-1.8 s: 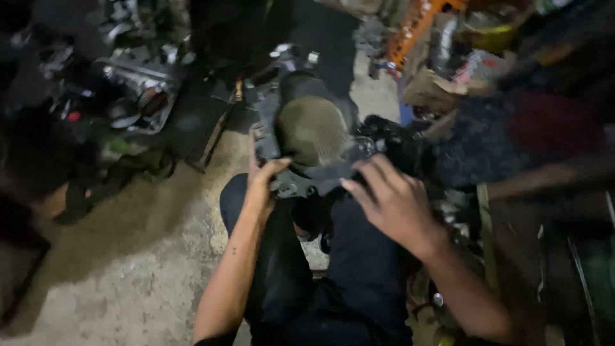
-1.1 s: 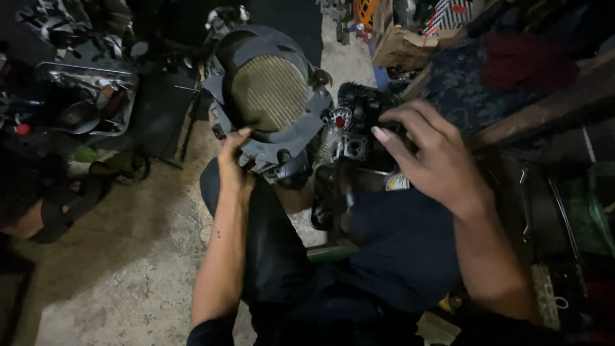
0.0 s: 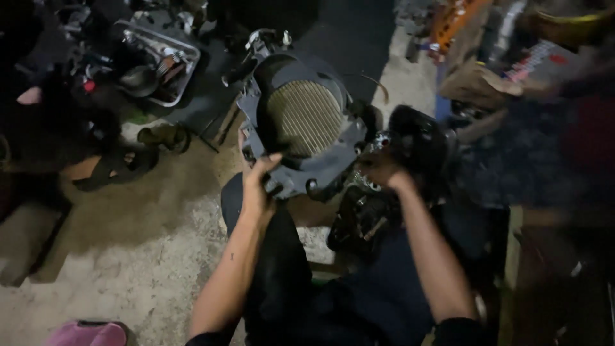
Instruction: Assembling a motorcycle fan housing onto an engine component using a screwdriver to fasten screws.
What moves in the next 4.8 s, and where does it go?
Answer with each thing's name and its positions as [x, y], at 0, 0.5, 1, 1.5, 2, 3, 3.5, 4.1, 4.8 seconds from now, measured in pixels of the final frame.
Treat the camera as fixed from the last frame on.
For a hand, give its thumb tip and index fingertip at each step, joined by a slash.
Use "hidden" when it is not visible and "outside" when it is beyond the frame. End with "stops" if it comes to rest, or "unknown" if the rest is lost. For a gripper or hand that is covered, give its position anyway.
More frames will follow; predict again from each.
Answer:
dark gray fan housing with radiator: [300, 123] [295, 152] [305, 145] [307, 129] [307, 114] [305, 111] [297, 107] stops
green and black screwdriver: hidden hidden hidden hidden [416, 70] [383, 123] [341, 139] [332, 135] [310, 121]
left hand: [277, 146]/[252, 127] [267, 187]/[257, 164] [270, 198]/[253, 172] [280, 157]/[238, 124] [281, 139]/[258, 100] [291, 122]/[263, 91] [290, 123]/[259, 90] [288, 123]/[258, 91] [286, 120]/[257, 90]
right hand: [358, 166]/[357, 161] [348, 196]/[351, 191] [372, 215]/[380, 210] [347, 83]/[345, 81] [446, 88]/[444, 75] [415, 128]/[409, 116] [367, 139]/[361, 124] [359, 147]/[348, 124] [334, 142]/[315, 116]

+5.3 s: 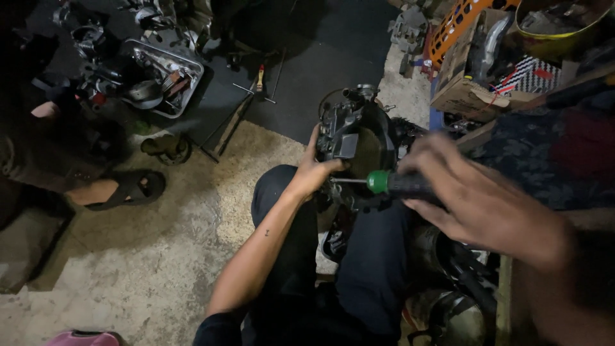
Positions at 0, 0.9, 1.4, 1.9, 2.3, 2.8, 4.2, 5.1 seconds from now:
green and black screwdriver: [383, 183] [377, 177] [378, 168] [379, 170] [379, 171] [376, 174] [375, 174] [383, 168]
right hand: [405, 211]/[403, 172] [389, 180]/[400, 158] [398, 182]/[391, 154] [409, 188]/[390, 160] [394, 191]/[388, 148] [384, 181]/[403, 168] [380, 173]/[407, 151] [399, 193]/[399, 146]

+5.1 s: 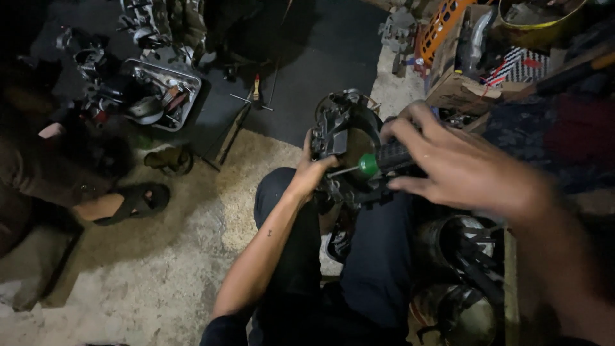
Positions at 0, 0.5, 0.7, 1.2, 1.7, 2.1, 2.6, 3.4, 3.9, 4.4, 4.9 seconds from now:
right hand: [389, 186]/[387, 142] [375, 171]/[397, 144] [392, 184]/[389, 146] [378, 166]/[400, 143] [381, 173]/[382, 154] [396, 176]/[381, 146] [378, 164]/[385, 137] [373, 163]/[376, 140] [400, 165]/[376, 141] [377, 161]/[395, 128] [371, 159]/[392, 142]

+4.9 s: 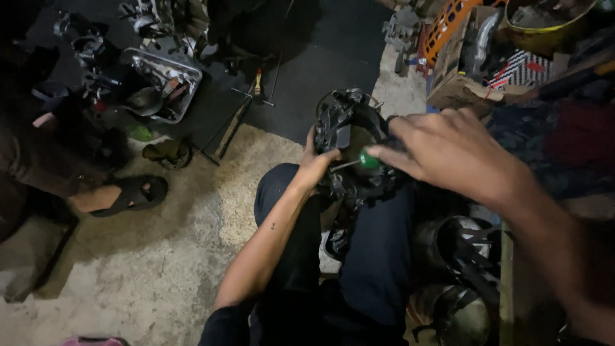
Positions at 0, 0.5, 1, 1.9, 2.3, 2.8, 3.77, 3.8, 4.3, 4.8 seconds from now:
right hand: [378, 156]/[399, 140] [394, 162]/[379, 132] [375, 146]/[396, 132] [379, 158]/[395, 128] [396, 164]/[380, 140] [391, 173]/[400, 135] [405, 159]/[394, 134] [402, 158]/[389, 134] [380, 162]/[395, 129] [381, 166]/[387, 139]

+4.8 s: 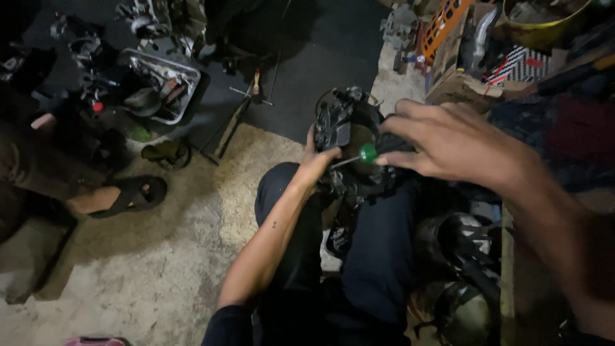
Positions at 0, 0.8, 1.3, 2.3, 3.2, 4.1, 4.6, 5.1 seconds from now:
dark gray fan housing with radiator: [352, 145] [356, 145] [363, 141] [380, 138] [392, 136] [373, 132] [382, 138] [384, 140]
green and black screwdriver: [371, 153] [388, 163] [467, 148] [436, 145] [440, 161] [433, 183] [418, 202] [420, 202]
left hand: [338, 153]/[313, 127] [344, 154]/[319, 119] [348, 153]/[329, 116] [363, 185]/[352, 141] [386, 179]/[374, 149] [357, 157]/[346, 143] [370, 169]/[357, 156] [366, 169]/[363, 158]
right hand: [382, 164]/[387, 138] [414, 182]/[399, 149] [480, 171]/[481, 143] [415, 146]/[413, 147] [415, 158]/[414, 156] [420, 195]/[424, 189] [423, 224]/[421, 196] [423, 227]/[422, 194]

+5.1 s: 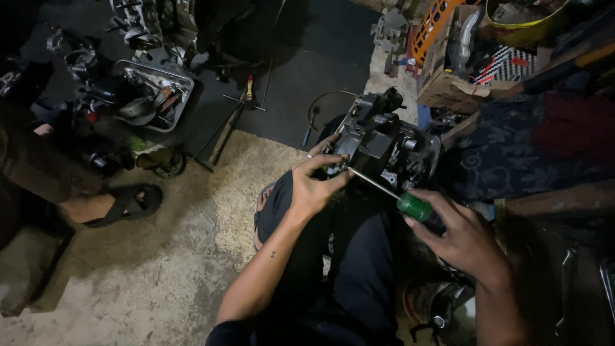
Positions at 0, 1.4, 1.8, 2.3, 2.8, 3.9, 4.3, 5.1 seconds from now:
right hand: [409, 227]/[407, 193] [427, 214]/[422, 195] [428, 214]/[429, 188] [440, 219]/[428, 199] [432, 233]/[432, 192] [444, 222]/[433, 195] [432, 226]/[431, 196] [435, 228]/[433, 197]

